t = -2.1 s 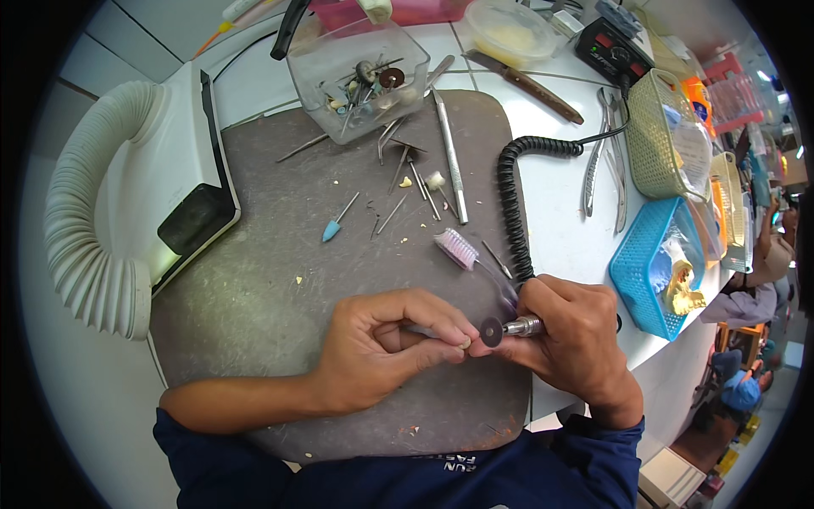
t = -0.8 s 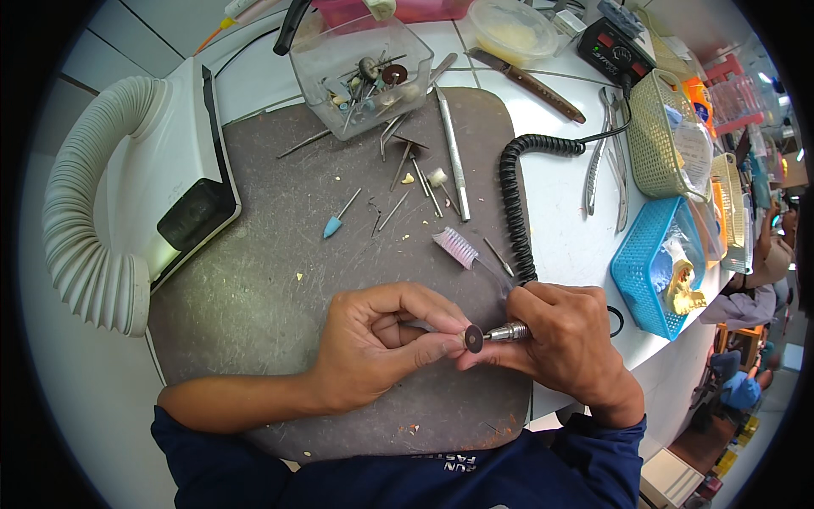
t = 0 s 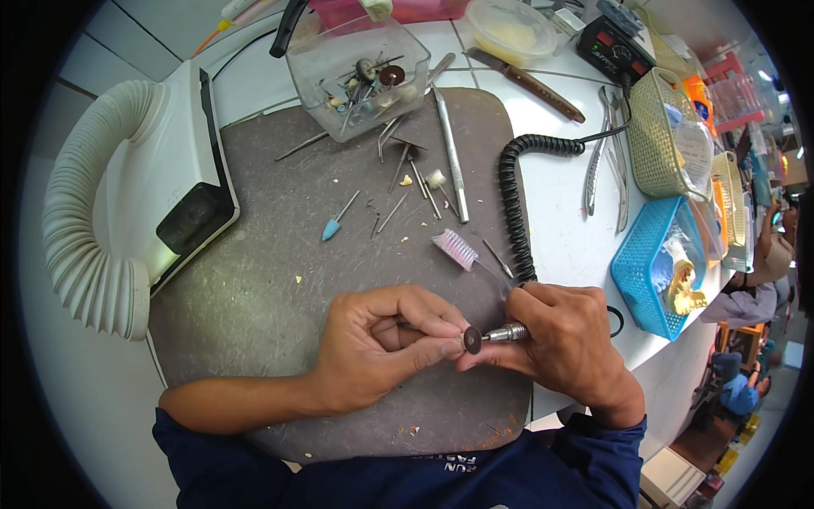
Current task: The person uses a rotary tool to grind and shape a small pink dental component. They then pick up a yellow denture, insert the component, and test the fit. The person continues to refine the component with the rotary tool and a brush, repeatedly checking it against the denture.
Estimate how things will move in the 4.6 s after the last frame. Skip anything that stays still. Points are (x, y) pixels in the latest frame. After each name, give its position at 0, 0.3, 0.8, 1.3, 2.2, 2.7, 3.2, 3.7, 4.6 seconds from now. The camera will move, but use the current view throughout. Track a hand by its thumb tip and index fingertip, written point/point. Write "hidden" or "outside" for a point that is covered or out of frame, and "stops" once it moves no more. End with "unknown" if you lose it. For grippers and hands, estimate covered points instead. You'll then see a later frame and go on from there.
black and silver rotary handpiece: (525, 331) (526, 332) (524, 329) (523, 332) (515, 331) (537, 300) (558, 213) (572, 230) (572, 230)
purple toothbrush with pink bristles: (500, 285) (500, 285) (500, 285) (500, 285) (500, 285) (500, 285) (500, 285) (502, 296) (488, 340)
left hand: (451, 347)/(445, 335) (451, 349)/(446, 335) (448, 348)/(444, 335) (446, 349)/(438, 340) (439, 343)/(432, 334) (440, 330)/(439, 321) (434, 301)/(449, 294) (430, 292)/(440, 270) (432, 300)/(432, 287)
right hand: (460, 365)/(531, 333) (461, 368)/(532, 333) (460, 365)/(531, 333) (459, 365)/(528, 330) (457, 358)/(526, 331) (481, 323)/(534, 291) (545, 212)/(559, 182) (521, 330)/(520, 293) (501, 354)/(491, 314)

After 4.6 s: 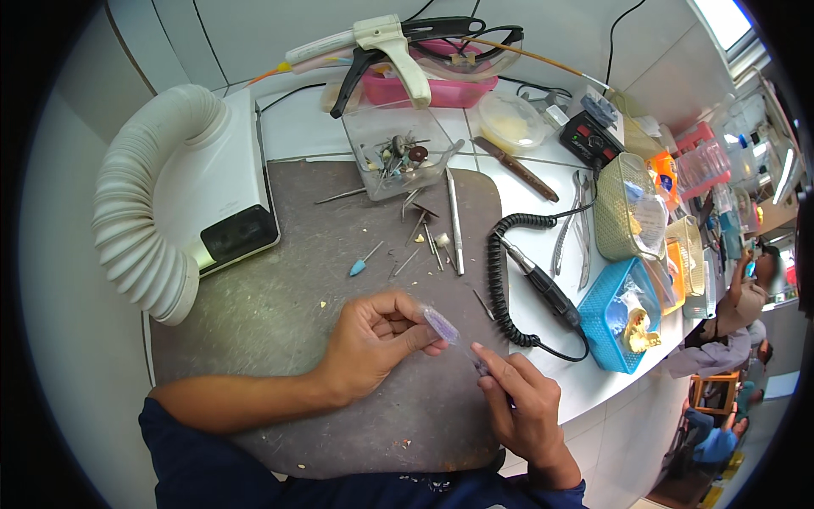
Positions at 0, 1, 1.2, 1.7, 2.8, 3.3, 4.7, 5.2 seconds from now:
black and silver rotary handpiece: (543, 282) (527, 276) (531, 275) (549, 263) (525, 285) (513, 286) (531, 291) (531, 291)
purple toothbrush with pink bristles: (476, 361) (451, 324) stops
left hand: (432, 331)/(432, 321) (444, 363)/(457, 355) (451, 359)/(457, 351) (438, 334)/(448, 322) (438, 339)/(443, 321) (437, 332)/(443, 322) (440, 340)/(449, 331) (428, 339)/(431, 333)
right hand: (483, 380)/(477, 345) (507, 276)/(518, 248) (521, 274)/(532, 258) (543, 274)/(548, 256) (493, 297)/(520, 287) (488, 300)/(514, 294) (452, 349)/(462, 337) (444, 350)/(454, 335)

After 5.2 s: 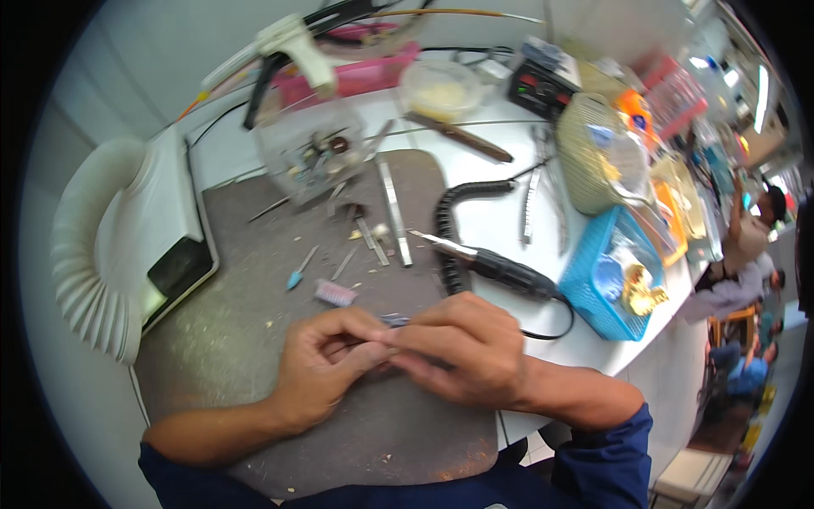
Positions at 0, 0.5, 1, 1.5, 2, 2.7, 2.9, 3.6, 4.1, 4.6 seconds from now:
small tooth crown: hidden hidden hidden hidden hidden hidden hidden (511, 417) (493, 434) (497, 429)
yellow dental arch model: hidden (674, 240) (674, 240) (674, 240) (669, 223) (672, 220) (693, 218) (451, 425) (463, 434) (464, 431)
left hand: (380, 345)/(383, 337) (368, 380)/(346, 367) (427, 461)/(395, 459) (418, 461)/(414, 460) (408, 450)/(406, 449) (456, 462)/(450, 461) (484, 467)/(481, 459) (471, 451)/(414, 370) (483, 465)/(437, 380) (481, 459)/(440, 378)
right hand: (402, 354)/(403, 337) (511, 403)/(547, 391) (692, 309)/(698, 300) (667, 217)/(672, 212) (659, 206)/(664, 199) (665, 213)/(670, 209) (688, 214)/(690, 213) (505, 429)/(508, 405) (499, 443)/(498, 427) (506, 436)/(498, 425)

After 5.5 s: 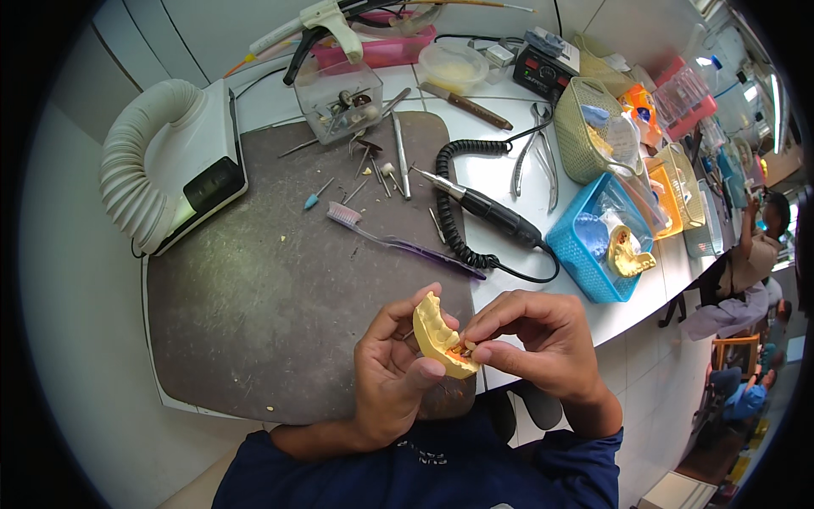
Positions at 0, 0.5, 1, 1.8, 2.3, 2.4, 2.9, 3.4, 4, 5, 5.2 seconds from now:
small tooth crown: (469, 346) (469, 349) (471, 350) (475, 353) (474, 352) (473, 352) (472, 346) (468, 344) (453, 345) (386, 306) (384, 307)
yellow dental arch model: (439, 338) (439, 337) (439, 338) (441, 342) (445, 342) (446, 341) (446, 340) (447, 340) (437, 339) (368, 307) (365, 305)
left hand: (440, 368)/(429, 287) (443, 369)/(426, 284) (453, 376)/(418, 289) (454, 382)/(423, 296) (448, 367)/(434, 298) (449, 366)/(437, 299) (450, 364)/(437, 300) (453, 363)/(436, 300) (429, 343)/(436, 303) (374, 327)/(360, 274) (370, 320)/(358, 273)
right hand: (477, 355)/(469, 333) (477, 361)/(474, 341) (484, 362)/(471, 340) (484, 363)/(477, 345) (486, 355)/(477, 341) (484, 357)/(478, 342) (483, 354)/(476, 335) (478, 347)/(470, 334) (461, 343)/(459, 330) (390, 309)/(382, 300) (392, 312)/(384, 301)

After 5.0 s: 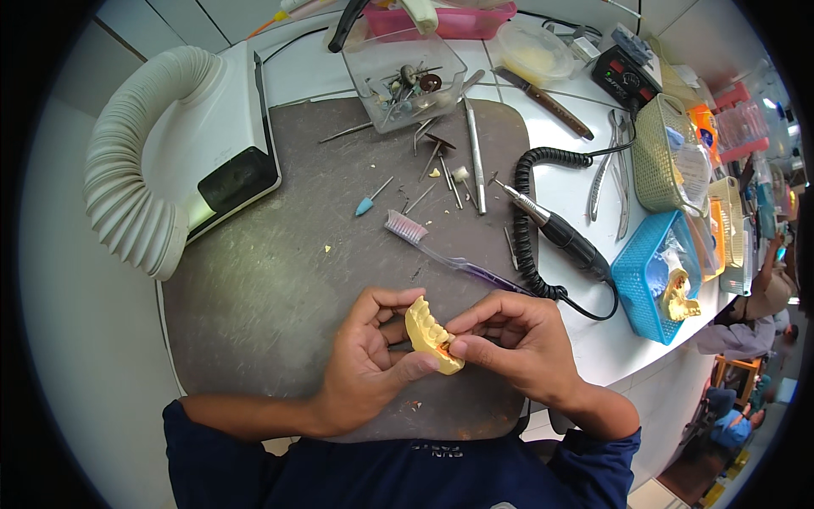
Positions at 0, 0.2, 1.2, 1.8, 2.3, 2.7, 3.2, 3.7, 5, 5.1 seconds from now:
yellow dental arch model: (429, 337) (426, 337) (430, 339) (430, 335) (734, 257) (717, 250) (714, 252) (714, 252) hidden hidden
left hand: (436, 363)/(418, 296) (434, 359)/(416, 294) (431, 359)/(415, 295) (417, 352)/(403, 280) (416, 348)/(424, 328) (408, 346)/(414, 327) (404, 340)/(409, 323) (441, 354)/(459, 337) (448, 364)/(470, 351) (448, 364)/(469, 351)
right hand: (455, 346)/(444, 330) (458, 349)/(447, 332) (464, 336)/(453, 321) (462, 372)/(471, 334) (721, 264)/(725, 260) (711, 260)/(713, 249) (720, 266)/(723, 254) (701, 364)/(701, 358) (412, 71)/(409, 78) (407, 74)/(404, 81)

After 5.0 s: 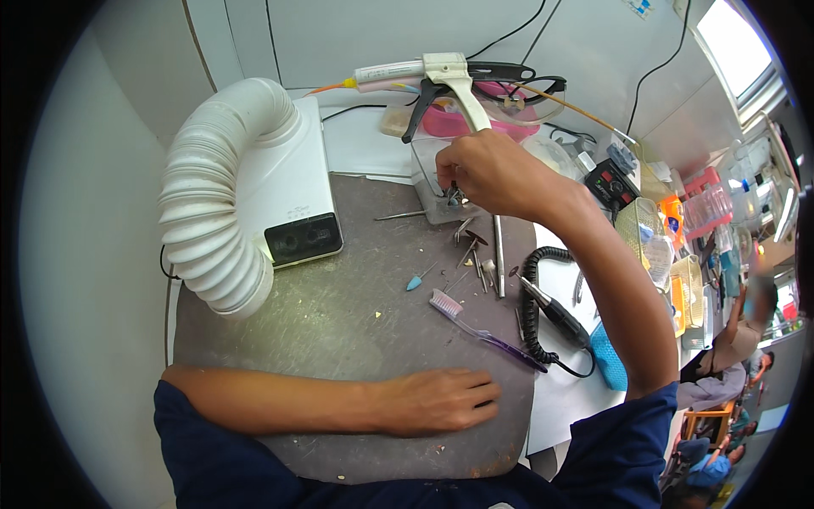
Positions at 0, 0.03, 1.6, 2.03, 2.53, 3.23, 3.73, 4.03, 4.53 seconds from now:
black and silver rotary handpiece: (558, 314) (558, 314) (558, 314) (558, 314) (544, 297) (508, 348) (523, 328) (527, 343) (499, 329)
small ivory tooth piece: hidden hidden (488, 350) (481, 335) (467, 321) (468, 340) (471, 337) (470, 334) hidden
left hand: (462, 417)/(482, 405) (463, 416)/(481, 405) (480, 348)/(484, 338) (474, 336)/(476, 332) (464, 323)/(461, 318) (463, 341)/(463, 332) (468, 337)/(464, 331) (466, 336)/(461, 328) (456, 308)/(453, 293)
right hand: (464, 172)/(458, 176) (458, 174)/(452, 178) (498, 353)/(499, 343) (543, 314)/(550, 310) (539, 299)/(548, 292) (486, 360)/(504, 338) (505, 331)/(515, 332) (502, 345)/(516, 329) (487, 335)/(502, 322)

